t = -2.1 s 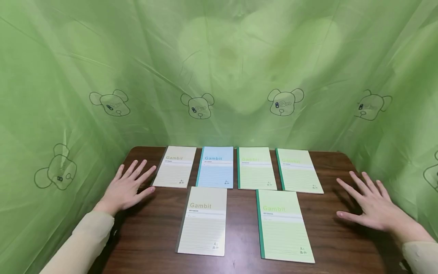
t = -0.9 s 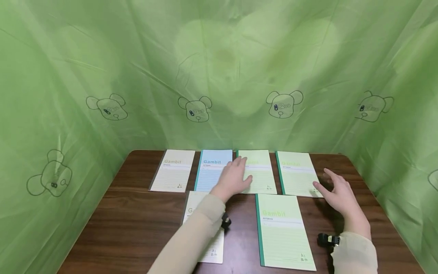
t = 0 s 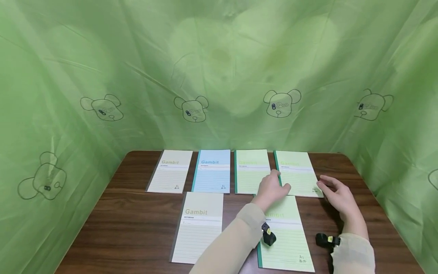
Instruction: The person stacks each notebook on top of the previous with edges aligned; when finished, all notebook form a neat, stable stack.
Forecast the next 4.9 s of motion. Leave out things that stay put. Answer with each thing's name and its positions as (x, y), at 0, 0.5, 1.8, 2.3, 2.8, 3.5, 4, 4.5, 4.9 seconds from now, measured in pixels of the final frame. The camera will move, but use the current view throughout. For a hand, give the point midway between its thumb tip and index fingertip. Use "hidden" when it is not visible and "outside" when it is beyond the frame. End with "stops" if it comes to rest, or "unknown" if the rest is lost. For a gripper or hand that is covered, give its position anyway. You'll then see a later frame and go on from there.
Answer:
green Gambit notebook: (298, 173) (299, 172) (301, 171) (294, 165) (272, 160) (257, 162) (254, 168) stops
left hand: (283, 179) (288, 178) (286, 178) (275, 175) (253, 172) (238, 174) (235, 177) stops
right hand: (321, 181) (322, 181) (318, 185) (313, 176) (291, 171) (274, 172) (269, 177) (271, 183) (272, 185)

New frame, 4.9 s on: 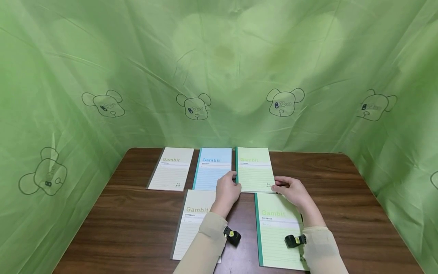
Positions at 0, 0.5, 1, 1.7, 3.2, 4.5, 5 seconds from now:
green Gambit notebook: (281, 229) (281, 229) (281, 229) (281, 229) (283, 230) (274, 215) (270, 201)
left hand: (236, 179) (237, 179) (238, 178) (250, 181) (258, 210) (250, 193) (247, 182)
right hand: (273, 184) (273, 184) (275, 182) (286, 185) (301, 213) (295, 207) (290, 194)

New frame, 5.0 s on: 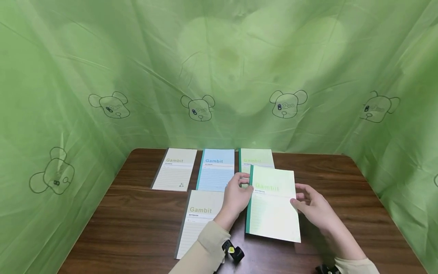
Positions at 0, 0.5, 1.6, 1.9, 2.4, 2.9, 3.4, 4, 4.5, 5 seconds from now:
green Gambit notebook: (273, 202) (270, 184) (264, 163) (265, 164) (262, 166) (260, 167) stops
left hand: (251, 183) (248, 170) (243, 156) (244, 158) (243, 162) (241, 164) stops
right hand: (293, 194) (290, 176) (282, 166) (281, 167) (278, 169) (276, 171) (276, 172) stops

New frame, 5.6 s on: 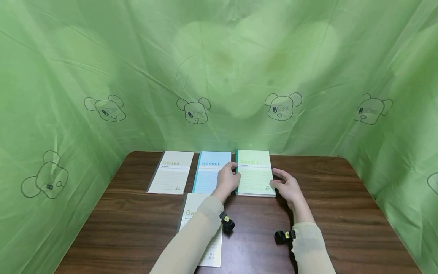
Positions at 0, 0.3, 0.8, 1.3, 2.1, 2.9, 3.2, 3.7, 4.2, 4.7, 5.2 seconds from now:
beige Gambit notebook: (192, 212) (192, 212) (192, 212) (192, 212) (192, 212) (199, 228) (199, 228) (199, 226) (200, 218) (203, 215) (208, 204)
left hand: (237, 169) (235, 169) (219, 175) (198, 182) (178, 198) (182, 209) (181, 210) (181, 206) (180, 202) (183, 201) (186, 191)
right hand: (272, 176) (274, 174) (267, 173) (253, 189) (234, 211) (223, 214) (223, 214) (223, 213) (220, 212) (222, 207) (228, 198)

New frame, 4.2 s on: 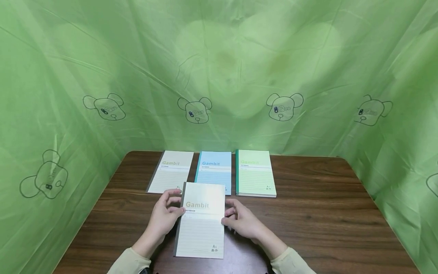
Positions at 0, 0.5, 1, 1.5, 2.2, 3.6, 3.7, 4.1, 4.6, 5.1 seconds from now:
beige Gambit notebook: (201, 218) (204, 216) (210, 205) (219, 189) (242, 172) (254, 167) (255, 167) (256, 168) stops
left hand: (181, 202) (184, 201) (187, 191) (195, 174) (219, 162) (234, 166) (235, 167) (235, 171) stops
right hand: (221, 212) (224, 208) (229, 198) (237, 183) (259, 167) (272, 169) (272, 170) (272, 171) (272, 173) (272, 176)

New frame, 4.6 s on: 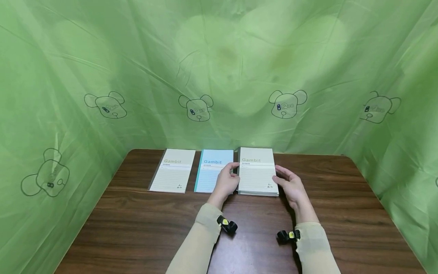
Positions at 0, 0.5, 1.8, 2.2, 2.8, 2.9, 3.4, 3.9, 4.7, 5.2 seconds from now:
left hand: (237, 171) (239, 172) (239, 172) (241, 171) (241, 170) (240, 169) (228, 164) (209, 161) (196, 165) (196, 168)
right hand: (275, 172) (274, 175) (274, 178) (274, 177) (274, 174) (275, 172) (265, 170) (243, 177) (231, 174) (231, 175)

